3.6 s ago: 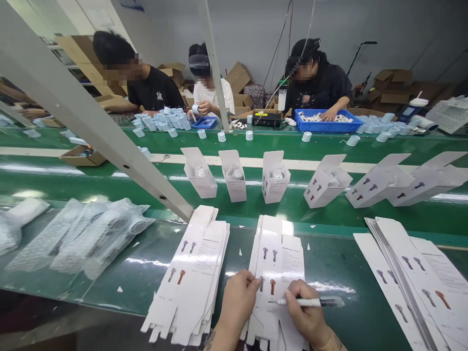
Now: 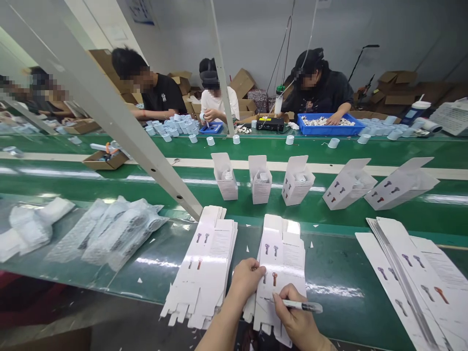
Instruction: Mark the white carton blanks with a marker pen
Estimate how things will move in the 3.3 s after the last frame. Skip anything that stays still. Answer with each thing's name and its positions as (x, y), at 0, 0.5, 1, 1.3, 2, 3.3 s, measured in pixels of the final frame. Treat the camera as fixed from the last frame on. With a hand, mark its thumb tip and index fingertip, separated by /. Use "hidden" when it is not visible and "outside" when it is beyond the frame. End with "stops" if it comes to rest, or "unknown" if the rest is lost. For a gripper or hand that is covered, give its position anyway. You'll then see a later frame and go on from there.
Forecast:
marker pen: (296, 304) (310, 270) (308, 275) (296, 310) (318, 287) (294, 309)
white carton blank: (280, 274) (203, 258) (204, 263) (204, 263) hidden hidden
white carton blank: hidden (277, 273) (277, 273) (277, 273) hidden (202, 260)
left hand: (267, 267)/(261, 275) (188, 249)/(187, 255) (257, 276)/(257, 278) (258, 280)/(254, 281) unknown
right hand: (275, 296)/(281, 307) (294, 257)/(295, 267) (289, 262)/(292, 274) (274, 296)/(279, 309) (297, 268)/(296, 274) (273, 299)/(279, 311)

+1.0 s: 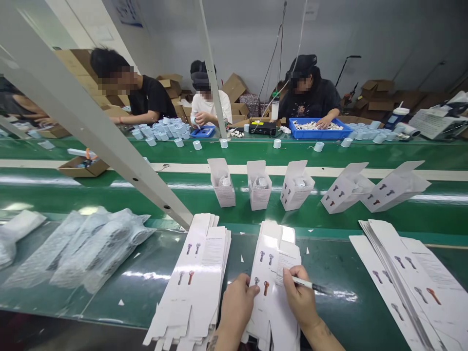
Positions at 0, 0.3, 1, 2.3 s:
marker pen: (306, 284) (295, 323) (316, 297) (292, 323)
white carton blank: (273, 283) (273, 283) hidden (193, 275)
right hand: (286, 271)/(289, 284) (271, 310)/(277, 323) (295, 277)/(294, 283) (270, 313)/(277, 326)

